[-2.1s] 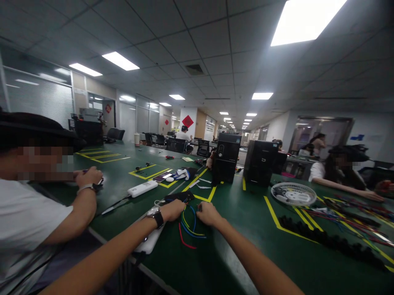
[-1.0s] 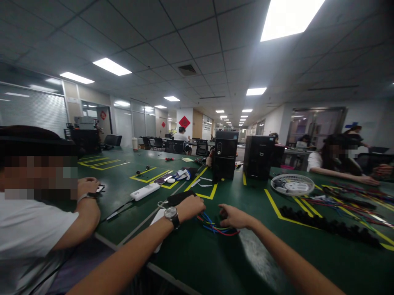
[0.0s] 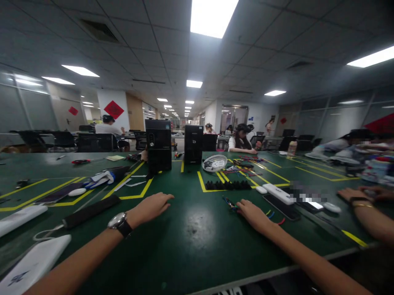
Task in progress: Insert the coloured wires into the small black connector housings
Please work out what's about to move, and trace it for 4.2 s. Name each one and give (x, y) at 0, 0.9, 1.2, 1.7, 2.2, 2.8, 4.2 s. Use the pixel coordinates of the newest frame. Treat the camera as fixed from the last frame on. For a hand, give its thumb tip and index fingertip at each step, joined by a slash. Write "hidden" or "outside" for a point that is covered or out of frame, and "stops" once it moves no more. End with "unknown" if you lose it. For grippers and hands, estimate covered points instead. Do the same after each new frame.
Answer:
bundle of blue wires: (232, 206) (251, 209) (262, 211) stops
green-yellow wire: (270, 216) hidden hidden hidden (212, 210) (214, 214) (214, 215)
red wire: (280, 222) (300, 219) (277, 220) stops
black connector housing: (210, 185) (208, 184) (207, 184) (192, 192) (179, 198) (181, 198) (179, 193)
left hand: (169, 204)/(175, 199) (213, 188)/(210, 183) (211, 189)/(209, 181) (199, 195)/(191, 186) (174, 192)/(173, 189) (178, 192)/(177, 190) (186, 195)/(178, 185)
right hand: (238, 211)/(236, 210) (251, 196)/(251, 199) (247, 199)/(248, 201) (238, 178)/(237, 181) (188, 200)/(185, 199) (190, 204)/(187, 204) (189, 205)/(185, 213)

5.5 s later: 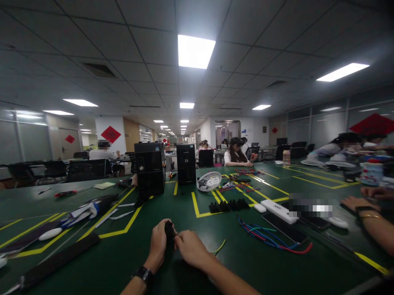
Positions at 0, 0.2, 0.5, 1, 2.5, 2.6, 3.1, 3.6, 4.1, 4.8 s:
green-yellow wire: (216, 252) (214, 247) (207, 249) (197, 254) hidden hidden hidden hidden outside outside
red wire: (284, 248) (284, 248) (284, 248) (284, 248) (284, 248) (284, 248) (284, 248) (252, 222) (259, 215) (210, 213)
black connector housing: (169, 232) (169, 232) (163, 232) (160, 230) (157, 212) stops
black connector housing: (214, 207) (214, 207) (214, 207) (214, 207) (214, 207) (214, 207) (212, 206) (206, 223) (205, 239) (185, 222)
left hand: (169, 220)/(172, 223) (166, 221)/(171, 222) (159, 223)/(163, 219) (153, 222)/(157, 216) (154, 220)/(159, 210) (157, 217)/(162, 207) (213, 206)/(211, 201) (209, 228)/(207, 214) (205, 249)/(204, 228) (189, 233)/(180, 217)
right hand: (179, 236)/(175, 248) (178, 234)/(176, 246) (171, 240)/(171, 247) (169, 242)/(168, 256) unknown

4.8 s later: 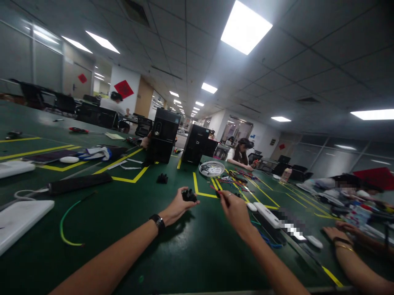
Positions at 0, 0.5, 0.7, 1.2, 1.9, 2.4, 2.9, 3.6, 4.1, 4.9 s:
red wire: (220, 195) (199, 202) (198, 204) (195, 212) (208, 218) (202, 208) (194, 207) (200, 221) stops
black connector housing: (189, 195) (186, 192) (187, 194) (186, 194) (184, 190) (176, 185) (173, 189) (173, 186) (159, 176) (187, 193)
left hand: (197, 204)/(189, 189) (187, 195)/(185, 184) (187, 196)/(186, 185) (191, 199)/(188, 186) (189, 195)/(184, 180) (179, 178)/(176, 177) (172, 179)/(175, 179) (171, 177)/(172, 174) (157, 170)/(157, 165) (194, 187)/(190, 185)
right hand: (222, 197)/(218, 194) (202, 208)/(197, 202) (201, 210)/(197, 204) (199, 217)/(194, 213) (196, 208)/(190, 208) (188, 200)/(184, 202) (184, 196)/(181, 206) (176, 204)/(173, 212) (179, 209)/(177, 217) (175, 221)/(174, 219)

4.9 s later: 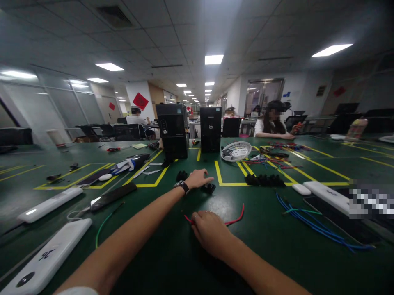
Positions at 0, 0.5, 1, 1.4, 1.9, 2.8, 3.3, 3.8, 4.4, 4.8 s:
red wire: (226, 224) (228, 226) (228, 227) (228, 226) (228, 226) (198, 217) (113, 237) stops
blue wire: hidden hidden hidden hidden hidden hidden hidden hidden (332, 196) (292, 193)
black connector housing: (209, 188) (201, 176) (195, 174) (194, 175) stops
black connector housing: (251, 179) (251, 179) (251, 179) (251, 179) (251, 179) (251, 179) (251, 179) (251, 179) (252, 182) (232, 188)
left hand: (213, 180)/(209, 178) (199, 183)/(209, 170) (193, 180)/(204, 167) (192, 180)/(203, 167) (190, 180)/(202, 167) (155, 162)/(166, 146) (173, 180)/(180, 164) (242, 186)/(237, 173) (258, 188)/(252, 178) (242, 198)/(230, 181)
right hand: (195, 226)/(194, 223) (194, 226)/(192, 222) (195, 225)/(190, 223) (196, 224)/(191, 224) (196, 224)/(191, 224) (198, 218)/(199, 221) (138, 219)/(144, 216) (326, 234)/(319, 228) (341, 198)/(340, 207) (294, 197)/(290, 196)

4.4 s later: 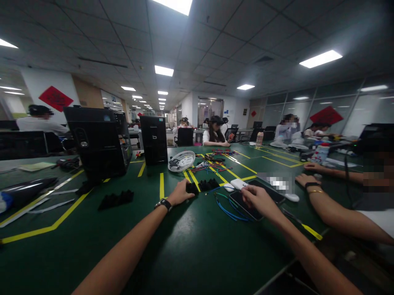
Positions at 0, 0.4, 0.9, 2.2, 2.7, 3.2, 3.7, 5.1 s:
blue wire: (237, 189) (208, 195) (147, 214) (139, 213) (142, 216) (135, 230) (128, 247) (143, 263)
black connector housing: (192, 188) (167, 200) (128, 209) (121, 203) (119, 205) (116, 203) (107, 205) (129, 209)
left hand: (194, 194)/(190, 186) (172, 211)/(163, 194) (117, 215)/(113, 202) (100, 200)/(103, 197) (101, 199)/(102, 196) (113, 208)/(105, 195) (108, 207)/(92, 196) (104, 208)/(118, 197)
right hand: (240, 190)/(242, 197) (209, 198)/(208, 198) (153, 219)/(154, 212) (148, 224)/(150, 214) (149, 225)/(149, 217) (146, 233)/(141, 228) (139, 250)/(132, 248) (121, 220)/(133, 211)

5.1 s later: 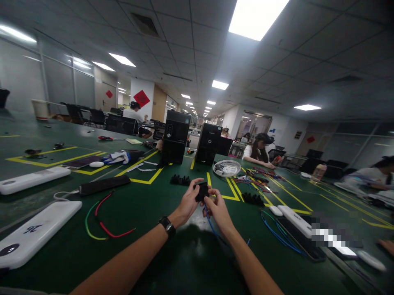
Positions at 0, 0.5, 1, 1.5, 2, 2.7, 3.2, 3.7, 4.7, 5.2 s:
blue wire: (217, 233) (216, 233) (214, 227) (211, 224) (211, 224) (216, 218) (209, 198) (221, 221) (230, 223) (232, 229)
black connector housing: (202, 192) (201, 192) (189, 192) (188, 192) (190, 190) (185, 181) (198, 192) (197, 192) (170, 185) (113, 198)
left hand: (200, 184)/(203, 180) (200, 185)/(200, 183) (187, 180)/(189, 184) (187, 185)/(188, 182) (187, 181)/(186, 177) (184, 176)/(186, 177) (206, 189)/(207, 188) (204, 189)/(206, 191) (172, 169)/(177, 174) unknown
right hand: (205, 196)/(208, 194) (205, 197)/(209, 194) (194, 210)/(192, 216) (196, 207)/(195, 215) (199, 204)/(197, 215) (207, 199)/(205, 212) (209, 200)/(204, 206) (207, 201)/(205, 204) (213, 198)/(212, 205) (203, 204)/(204, 210)

